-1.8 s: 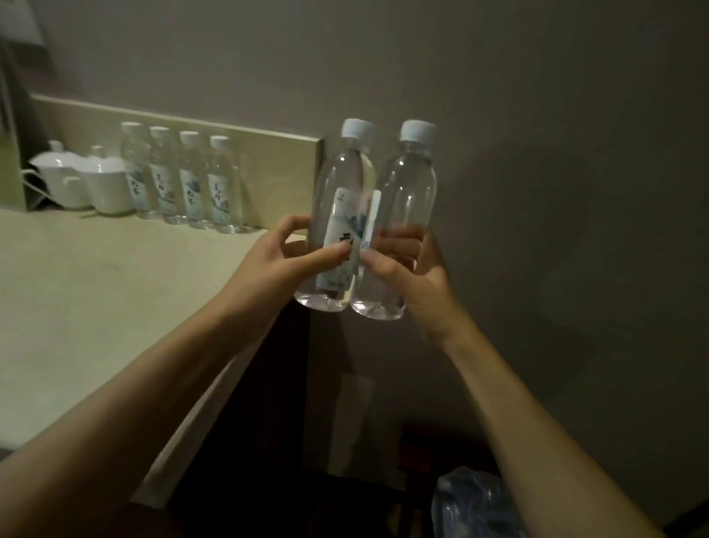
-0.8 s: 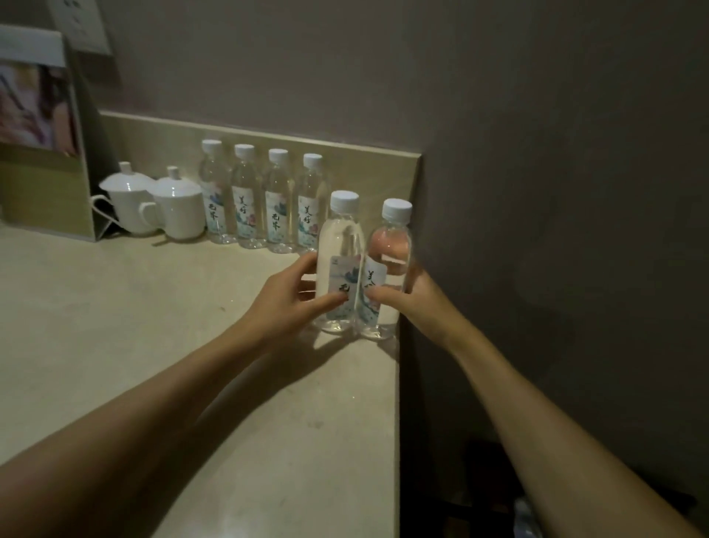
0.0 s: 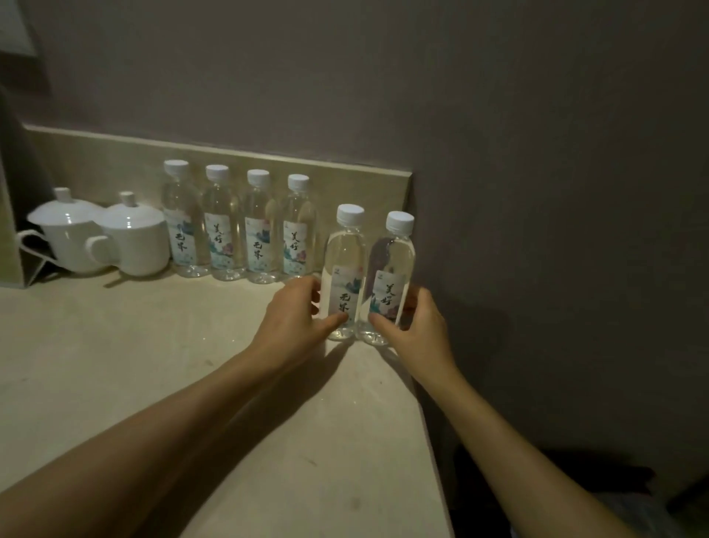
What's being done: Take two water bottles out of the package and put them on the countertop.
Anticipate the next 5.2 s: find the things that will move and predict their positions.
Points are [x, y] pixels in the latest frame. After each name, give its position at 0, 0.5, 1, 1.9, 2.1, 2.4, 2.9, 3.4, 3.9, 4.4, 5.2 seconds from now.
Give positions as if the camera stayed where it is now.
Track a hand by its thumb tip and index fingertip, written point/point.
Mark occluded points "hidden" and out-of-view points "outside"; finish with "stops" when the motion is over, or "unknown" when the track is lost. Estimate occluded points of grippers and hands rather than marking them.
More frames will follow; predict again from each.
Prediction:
clear water bottle with white cap: [345, 273] [341, 260] [337, 246] [336, 236] [336, 234] [336, 234] [336, 234] [334, 239] [334, 239] [334, 239] hidden
clear water bottle with white cap: [389, 280] [380, 266] [374, 249] [371, 239] [370, 238] [370, 237] [371, 237] [369, 237] [369, 237] [369, 237] hidden
left hand: [345, 308]/[333, 284] [342, 292]/[320, 285] [339, 275]/[322, 284] [332, 267]/[319, 275] [328, 269]/[320, 273] [328, 270]/[320, 274] [332, 268]/[323, 272] [353, 265]/[337, 285] [464, 279]/[448, 302] outside/[684, 451] [662, 528]/outside
right hand: [371, 316]/[393, 290] [366, 299]/[387, 283] [361, 281]/[380, 268] [355, 267]/[376, 255] [356, 266]/[375, 254] [356, 264]/[376, 254] [358, 265]/[376, 258] [372, 269]/[397, 257] [501, 291]/[497, 299] outside outside

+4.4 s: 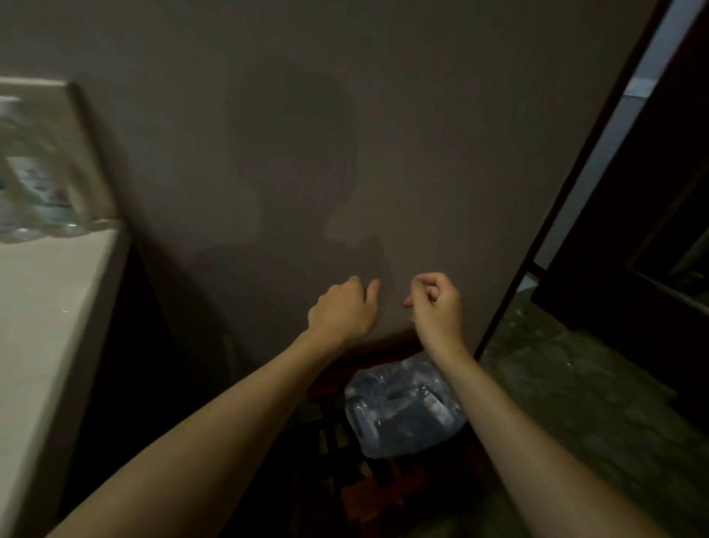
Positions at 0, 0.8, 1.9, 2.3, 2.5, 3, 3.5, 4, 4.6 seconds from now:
clear water bottle with white cap: hidden hidden hidden hidden hidden hidden [414, 401] [418, 382] [421, 329]
clear water bottle with white cap: hidden hidden hidden hidden hidden [432, 406] [429, 401] [432, 376] [441, 337]
left hand: [378, 278]/[362, 297] [420, 362]/[417, 373] [404, 415]/[400, 421] unknown
right hand: [415, 279]/[413, 285] [446, 359]/[443, 368] [423, 405]/[428, 413] unknown

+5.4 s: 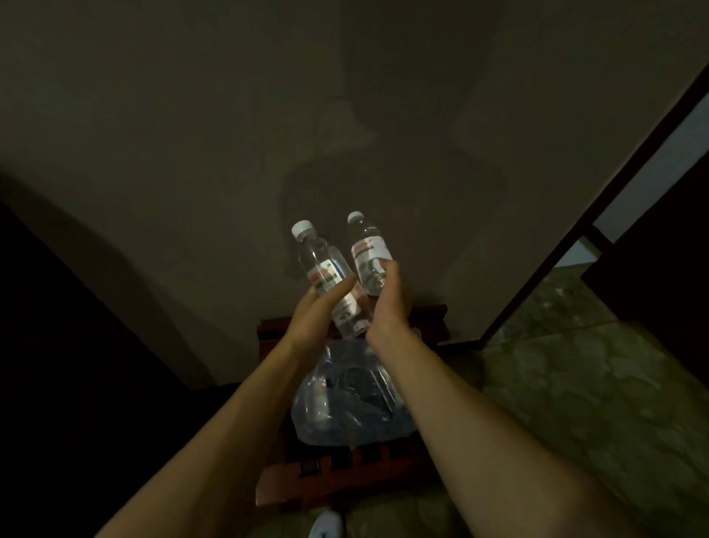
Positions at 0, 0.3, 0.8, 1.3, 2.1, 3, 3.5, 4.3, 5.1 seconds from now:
clear water bottle with white cap: [330, 280] [249, 236] outside outside hidden outside outside outside outside
clear water bottle with white cap: [370, 254] [315, 189] outside outside outside outside outside outside outside
left hand: [356, 278]/[359, 283] [290, 242]/[291, 236] outside outside outside outside outside outside outside
right hand: [379, 255]/[365, 267] [316, 220]/[315, 223] outside outside outside outside outside outside outside

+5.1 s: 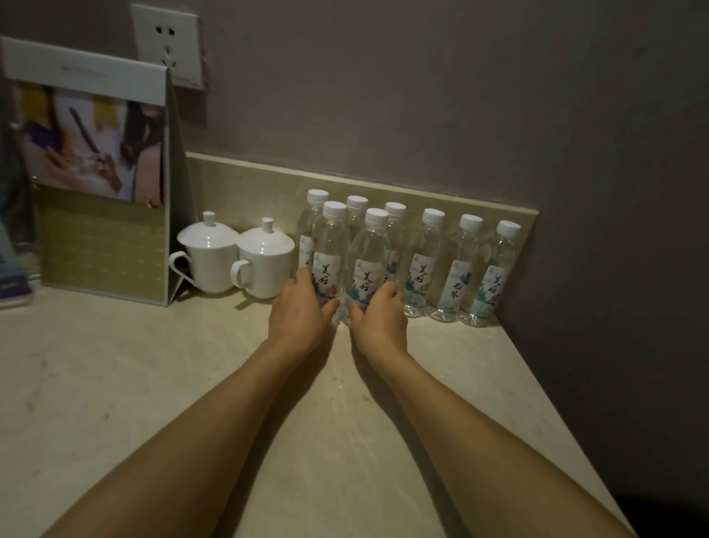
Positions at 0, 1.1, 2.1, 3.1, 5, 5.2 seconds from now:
clear water bottle with white cap: [369, 268] [369, 270] [391, 285] hidden hidden hidden
left hand: [337, 298]/[314, 278] [338, 301]/[315, 283] [485, 321]/[474, 331] outside unknown
right hand: [352, 300]/[384, 285] [352, 303]/[382, 287] [544, 334]/[538, 337] outside unknown

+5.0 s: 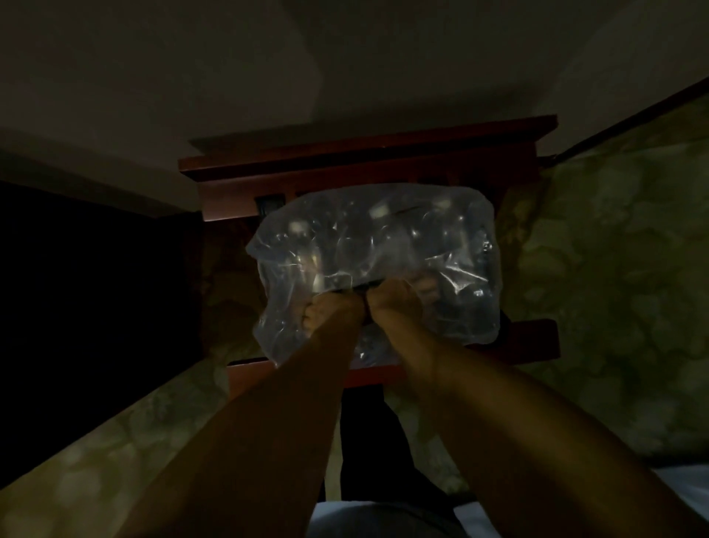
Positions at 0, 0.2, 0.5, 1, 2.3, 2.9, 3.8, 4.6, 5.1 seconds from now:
clear water bottle with white cap: [310, 272] [311, 273] [307, 275] [328, 291] [357, 297] [332, 359] hidden hidden hidden
clear water bottle with white cap: hidden [380, 261] [374, 264] [376, 303] [400, 324] [385, 415] hidden hidden hidden

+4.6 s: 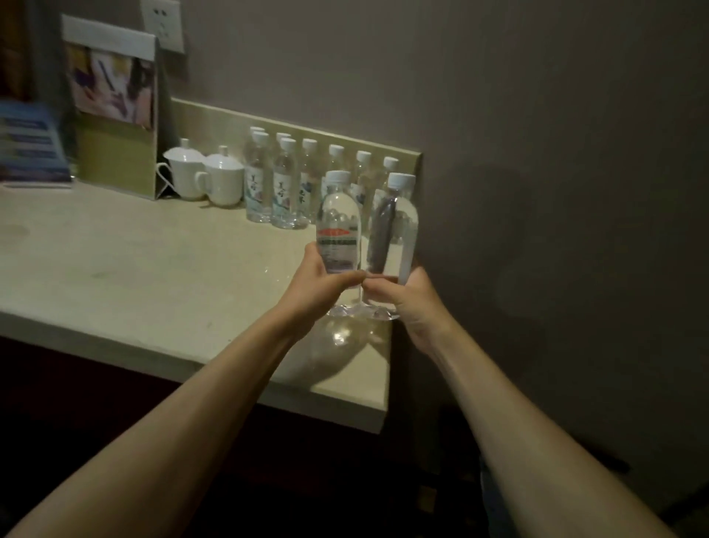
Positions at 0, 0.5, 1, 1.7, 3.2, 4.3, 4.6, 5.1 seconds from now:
clear water bottle with white cap: [339, 244] [319, 227] [312, 210] [310, 198] [313, 192] stops
clear water bottle with white cap: [390, 247] [357, 236] [351, 217] [341, 204] [341, 199] stops
left hand: [372, 272]/[341, 243] [328, 242]/[308, 224] [337, 220]/[308, 205] [317, 220]/[307, 188] [312, 214]/[298, 211] [316, 215]/[302, 219] stops
right hand: [363, 285]/[376, 266] [322, 256]/[357, 248] [324, 238]/[366, 223] [316, 227]/[341, 225] [322, 217]/[350, 213] stops

